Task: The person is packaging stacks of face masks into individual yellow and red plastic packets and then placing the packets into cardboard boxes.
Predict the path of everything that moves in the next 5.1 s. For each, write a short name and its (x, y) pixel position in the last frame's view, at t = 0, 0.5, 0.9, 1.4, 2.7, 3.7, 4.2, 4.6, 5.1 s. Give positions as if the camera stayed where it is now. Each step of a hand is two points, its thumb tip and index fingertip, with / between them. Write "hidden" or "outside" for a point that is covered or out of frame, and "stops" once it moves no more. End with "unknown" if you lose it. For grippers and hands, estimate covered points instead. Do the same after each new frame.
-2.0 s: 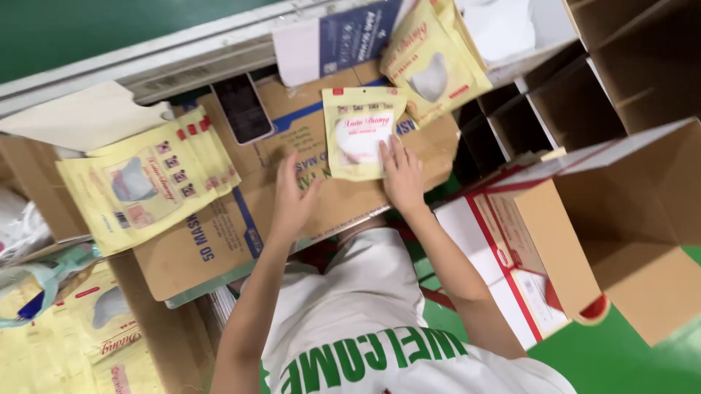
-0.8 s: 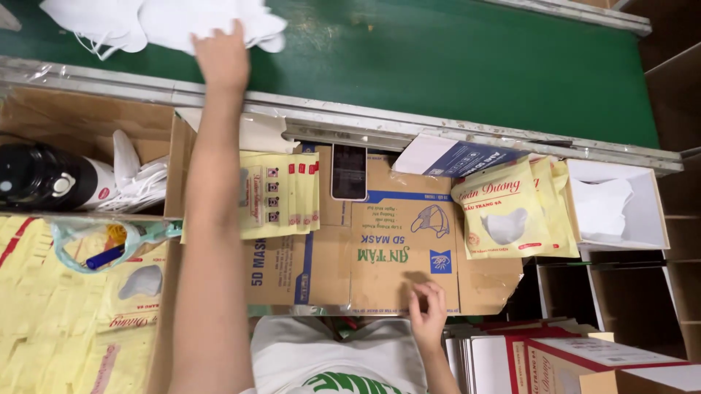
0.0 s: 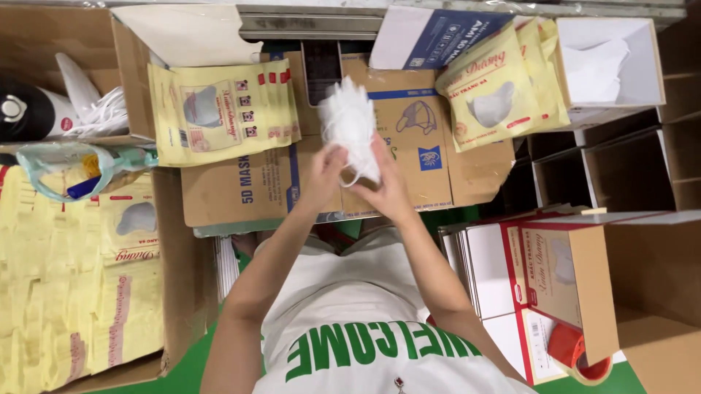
stack of white face masks: (350, 129) (364, 147) (362, 146) (344, 144) (382, 158) (344, 195) (346, 187) (347, 205) (349, 194)
yellow mask packet: (208, 114) (208, 114) (208, 114) (208, 114) (337, 110) (347, 187) (356, 172) (353, 196) (356, 181)
yellow mask packet: hidden hidden hidden hidden (275, 127) (405, 104) (458, 73) stops
left hand: (343, 154)/(346, 148) (365, 185)/(350, 126) (364, 174)/(346, 128) (352, 166)/(345, 145) (335, 148)/(333, 143) (375, 171)/(365, 164) (361, 134)/(362, 136) (375, 175)/(370, 167) (366, 154)/(365, 150)
right hand: (362, 180)/(375, 150) (362, 178)/(375, 140) (359, 177)/(403, 123) (368, 167)/(401, 134) (388, 163)/(395, 146) (381, 195)/(373, 180) (392, 170)/(391, 158) (380, 179)/(375, 172) (391, 177)/(387, 177)

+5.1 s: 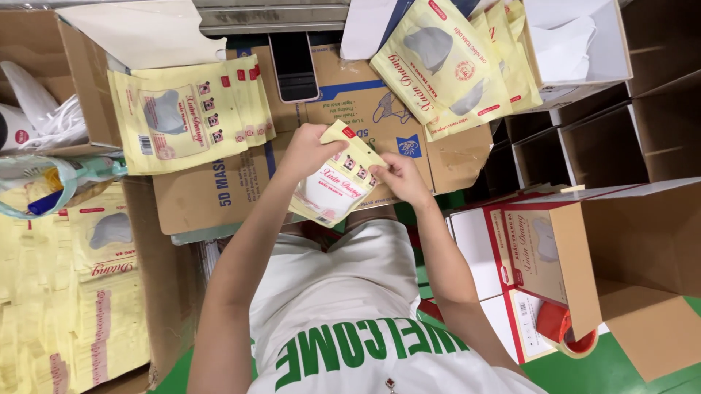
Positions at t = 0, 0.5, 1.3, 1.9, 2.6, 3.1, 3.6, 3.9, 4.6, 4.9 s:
stack of white face masks: (331, 188) (348, 155) hidden hidden hidden hidden hidden hidden hidden hidden
yellow mask packet: (337, 175) (350, 146) (410, 68) (442, 48) (413, 109) stops
yellow mask packet: (434, 59) (435, 56) (414, 207) (449, 137) (367, 186) (173, 104) (179, 113) stops
left hand: (346, 147)/(344, 143) (322, 134)/(324, 136) (417, 55)/(412, 53) (465, 83)/(432, 54) (334, 167)/(332, 135) (172, 170)/(164, 161) (178, 167)/(137, 155) (197, 114)/(151, 72) outside outside
right hand: (372, 169)/(369, 169) (432, 112)/(436, 100) (420, 179)/(417, 167) (494, 112)/(501, 103) (384, 157)/(388, 154) (195, 158)/(173, 145) (286, 157)/(282, 143) (314, 171)/(312, 165) (316, 169)/(313, 163) (319, 153)/(321, 134)

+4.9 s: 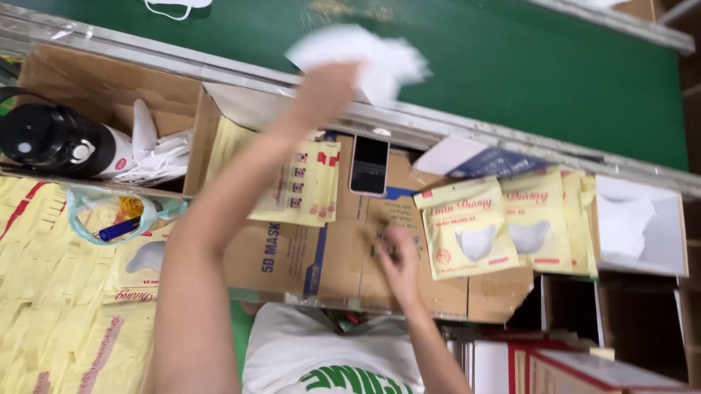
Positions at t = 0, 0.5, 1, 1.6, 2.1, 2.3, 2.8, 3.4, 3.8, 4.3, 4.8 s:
yellow mask packet: (468, 229) (468, 229) (468, 229) (468, 229) (468, 229) (468, 229) (468, 229) (468, 229) (468, 229) (468, 229) (468, 209)
yellow mask packet: (268, 175) (268, 175) (268, 175) (268, 175) (264, 172) (363, 207) (404, 278) (375, 300) (385, 290) (448, 266) (536, 215)
stack of white face masks: (359, 61) (386, 259) (388, 257) (393, 257) (418, 259) (399, 246) (440, 300) (365, 316) (375, 303) (448, 276) (529, 220)
left hand: (355, 86)/(363, 64) (373, 279)/(370, 210) (384, 280)/(371, 226) (321, 221)/(319, 209) (306, 194)/(302, 187) (374, 258)/(378, 244) (405, 295)/(405, 260) (409, 301)/(397, 285) (396, 262)/(399, 263) (430, 236)/(431, 228) (474, 206)/(450, 183)
right hand: (378, 249)/(385, 233) (381, 284)/(401, 248) (372, 288)/(417, 235) (408, 273)/(419, 259) (426, 278)/(434, 262) (414, 270)/(425, 251) (435, 299)/(449, 286) (415, 311)/(412, 298) (428, 298)/(432, 283) (471, 301)/(481, 279) (542, 245)/(556, 229)

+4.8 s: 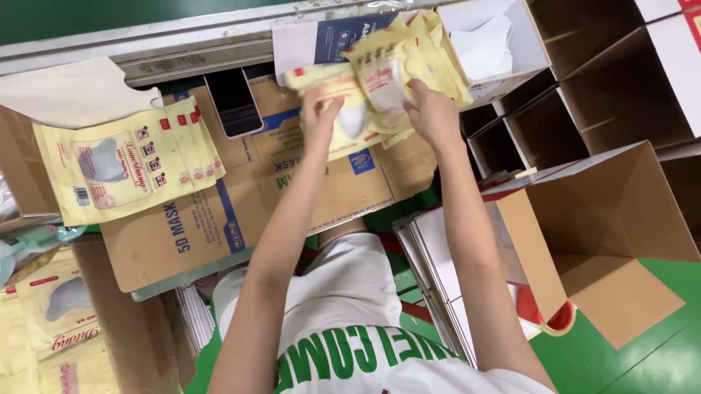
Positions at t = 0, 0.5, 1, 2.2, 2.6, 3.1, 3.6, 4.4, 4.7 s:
yellow mask packet: (340, 107) (324, 124) (366, 67) (346, 182) (435, 175) (573, 224) hidden hidden hidden
yellow mask packet: (386, 77) (372, 97) (399, 77) hidden hidden hidden hidden hidden hidden
stack of white face masks: (383, 85) (369, 105) hidden hidden hidden hidden hidden hidden hidden
bunch of filled yellow mask packets: (436, 61) (436, 61) (418, 65) (536, 209) (569, 226) stops
left hand: (340, 101)/(315, 92) (314, 121)/(294, 116) (401, 70)/(327, 48) (314, 194)/(295, 164) (391, 192)/(387, 165) (449, 207)/(454, 194) (339, 189)/(342, 190) (347, 202)/(348, 198) (348, 213)/(347, 210)
right hand: (405, 103)/(410, 81) (388, 123)/(392, 100) (419, 106)/(456, 92) (553, 214)/(553, 214) (589, 203)/(594, 190) (579, 231)/(585, 214) (528, 207)/(525, 196) (453, 251)/(449, 237) (348, 192)/(344, 184)

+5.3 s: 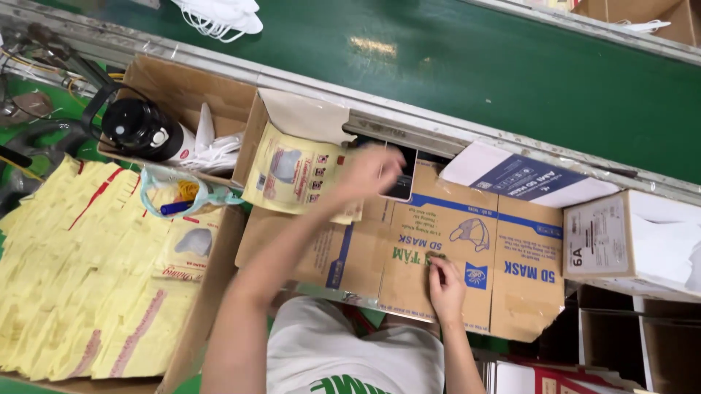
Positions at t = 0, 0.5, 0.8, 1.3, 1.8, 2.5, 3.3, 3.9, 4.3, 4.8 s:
stack of white face masks: (219, 15) outside outside (493, 250) (452, 273) (441, 260) (428, 253) (455, 313) (447, 309) (406, 303)
yellow mask packet: (290, 173) (290, 173) (290, 173) (290, 173) (290, 173) (290, 173) (399, 209) (406, 271) (401, 291) (416, 287)
left hand: (395, 167)/(400, 160) (267, 23)/outside (306, 16)/(304, 11) (448, 260)/(442, 191) (433, 271)/(433, 220) (421, 262)/(420, 246) (400, 256)/(400, 249) (425, 291)/(436, 261) (425, 295)/(424, 279) (421, 264)/(425, 261)
right hand: (433, 266)/(433, 260) (432, 260)/(432, 255) (433, 258)/(432, 253) (480, 270)/(496, 256) (423, 281)/(486, 250) (448, 268)/(454, 257) (441, 271)/(457, 254) (456, 308)/(465, 294) (465, 317)/(465, 294) (458, 307)/(470, 286)

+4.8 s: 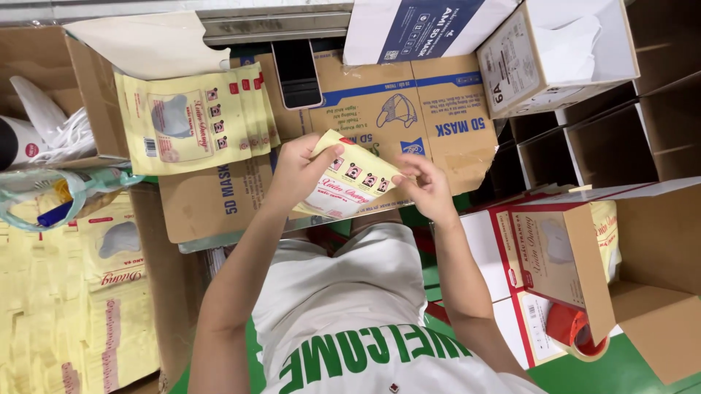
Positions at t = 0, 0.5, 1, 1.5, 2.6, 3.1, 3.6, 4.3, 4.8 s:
stack of white face masks: (340, 197) (356, 184) (494, 70) (510, 85) stops
yellow mask packet: (346, 178) (363, 169) (495, 60) (515, 74) stops
left hand: (340, 152)/(344, 148) (354, 160)/(353, 153) (347, 175)/(342, 154) (344, 175)/(342, 157) (342, 181)/(341, 163) stops
right hand: (396, 179)/(400, 155) (390, 176)/(396, 163) (514, 84)/(521, 60) (384, 162)/(388, 144) (381, 168)/(382, 163) stops

